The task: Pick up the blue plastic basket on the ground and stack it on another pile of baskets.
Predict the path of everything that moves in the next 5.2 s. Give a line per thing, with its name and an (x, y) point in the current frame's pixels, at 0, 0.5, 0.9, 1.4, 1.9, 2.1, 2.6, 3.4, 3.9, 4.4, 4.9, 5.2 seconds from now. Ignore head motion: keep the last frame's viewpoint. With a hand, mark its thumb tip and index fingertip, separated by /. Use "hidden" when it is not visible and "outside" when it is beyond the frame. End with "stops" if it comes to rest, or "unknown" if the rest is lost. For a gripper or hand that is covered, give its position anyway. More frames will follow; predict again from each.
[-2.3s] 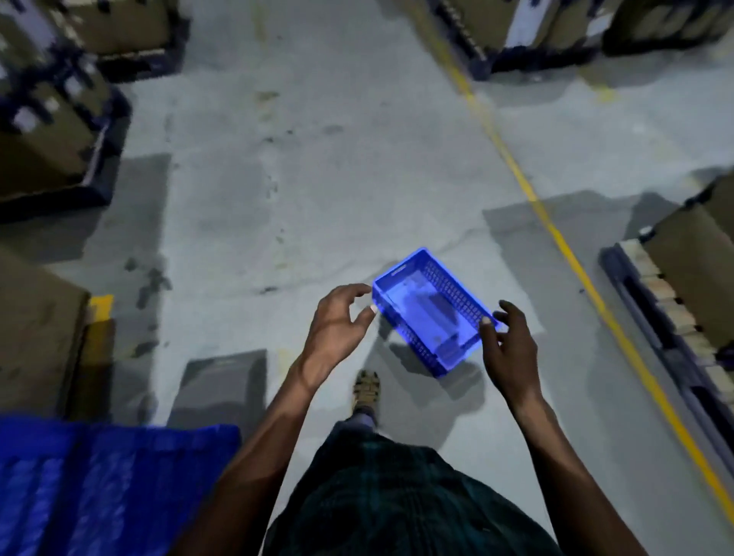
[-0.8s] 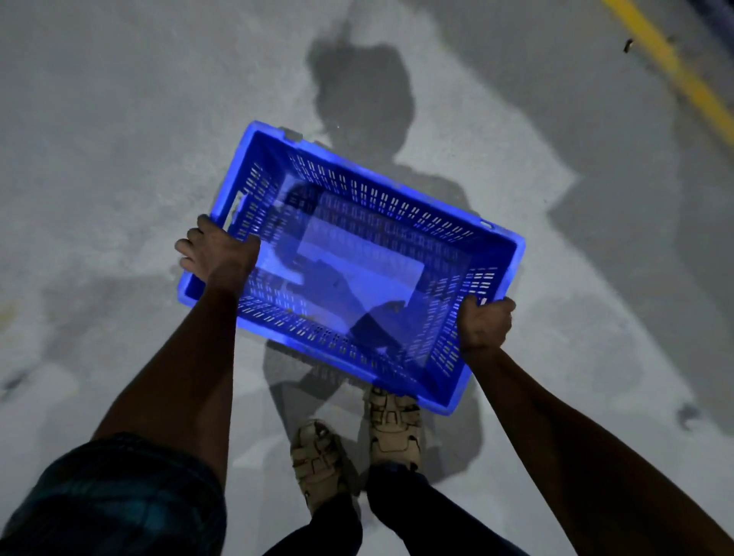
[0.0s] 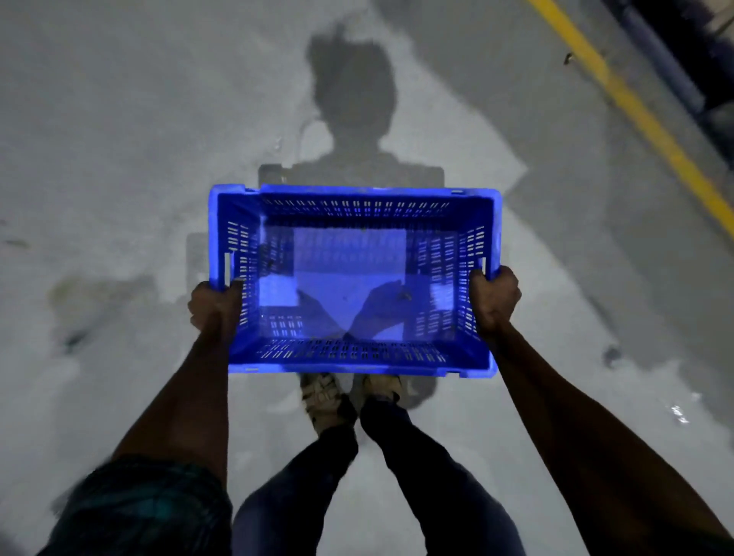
blue plastic basket with solid bottom: (356, 281) (247, 466) hidden hidden hidden hidden hidden hidden hidden hidden hidden hidden
left hand: (235, 285)/(218, 298) outside unknown
right hand: (482, 272)/(487, 276) (585, 402)/(599, 342) unknown

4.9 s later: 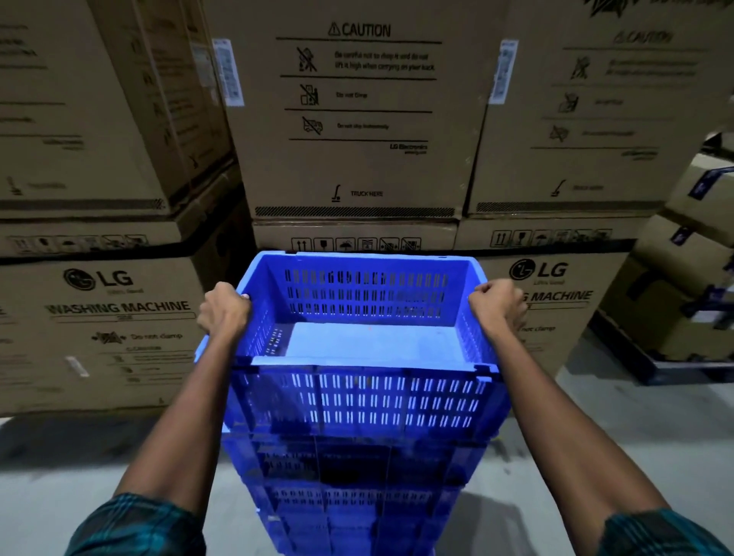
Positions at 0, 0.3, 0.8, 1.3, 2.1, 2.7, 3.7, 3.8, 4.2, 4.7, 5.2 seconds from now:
left hand: (244, 297)/(230, 303) (246, 293)/(235, 301) (263, 292)/(254, 298) (353, 375)/(334, 355) (316, 401)/(290, 366) (281, 420)/(213, 415) (253, 418)/(232, 413) (253, 417)/(232, 413) (241, 432)/(229, 416) (269, 462)/(240, 444) outside
right hand: (481, 298)/(476, 293) (477, 297)/(471, 296) (442, 319)/(459, 310) (398, 366)/(406, 355) (430, 424)/(445, 402) (438, 442)/(487, 439) (464, 439)/(473, 439) (464, 438)/(474, 438) (450, 440)/(471, 437) (419, 465)/(451, 446) outside/(308, 554)

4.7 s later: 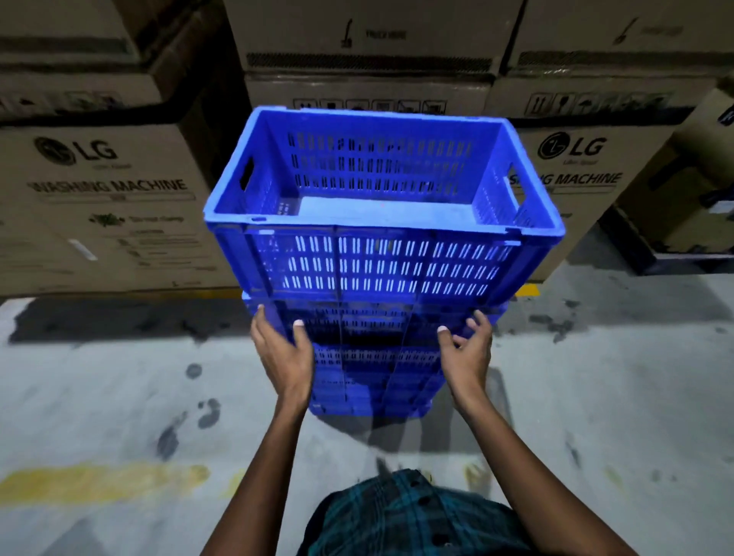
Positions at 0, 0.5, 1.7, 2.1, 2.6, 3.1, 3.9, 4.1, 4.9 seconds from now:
left hand: (297, 326)/(267, 312) (263, 502)/(260, 490) outside outside outside outside outside outside outside
right hand: (440, 330)/(471, 314) (347, 426)/(342, 396) outside outside outside outside outside outside outside

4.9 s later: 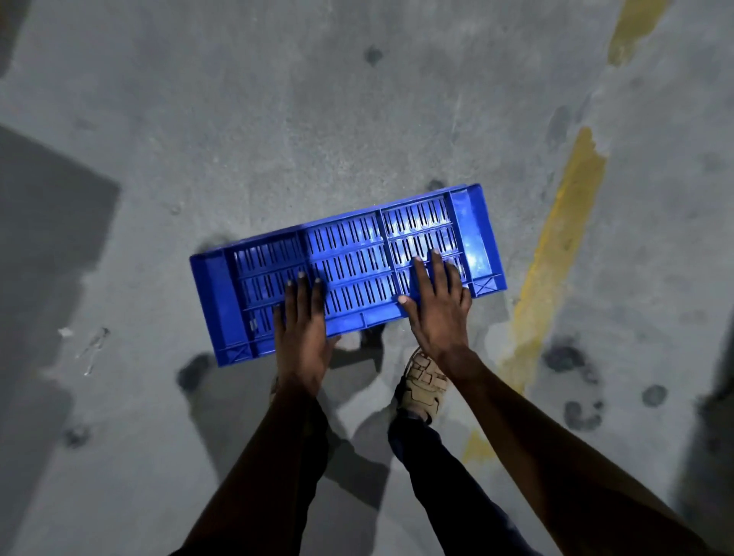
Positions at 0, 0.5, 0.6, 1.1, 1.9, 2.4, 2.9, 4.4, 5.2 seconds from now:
blue plastic basket with slotted bottom: (349, 273) (337, 225) (336, 227) (347, 304) (350, 288) (353, 310) (450, 438) hidden hidden
left hand: (338, 340)/(311, 284) (294, 257)/(299, 225) (292, 245)/(299, 222) (312, 266)/(307, 250) (274, 301)/(230, 297) (248, 315)/(225, 333) (103, 365)/(94, 410) unknown
right hand: (403, 293)/(421, 261) (419, 237)/(487, 214) (438, 236)/(510, 224) (459, 278)/(479, 274) (459, 267)/(467, 267) (477, 296)/(483, 294) outside unknown

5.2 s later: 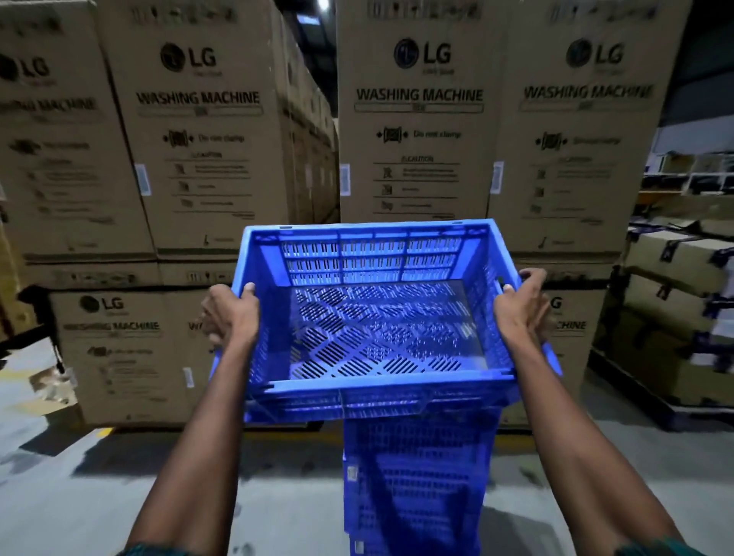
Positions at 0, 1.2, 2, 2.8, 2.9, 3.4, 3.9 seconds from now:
blue plastic basket with slotted bottom: (378, 323) (425, 266) (427, 272) (429, 261) stops
left hand: (248, 284)/(235, 301) (342, 228)/(341, 230) (377, 227)/(365, 228) (412, 250)/(403, 238) (412, 250)/(404, 239) (407, 249)/(402, 238) (403, 304)/(400, 280)
right hand: (515, 290)/(526, 279) (504, 230)/(507, 228) (481, 229)/(489, 231) (459, 248)/(468, 241) (461, 249)/(469, 241) (468, 257)/(476, 240) (453, 307)/(465, 292)

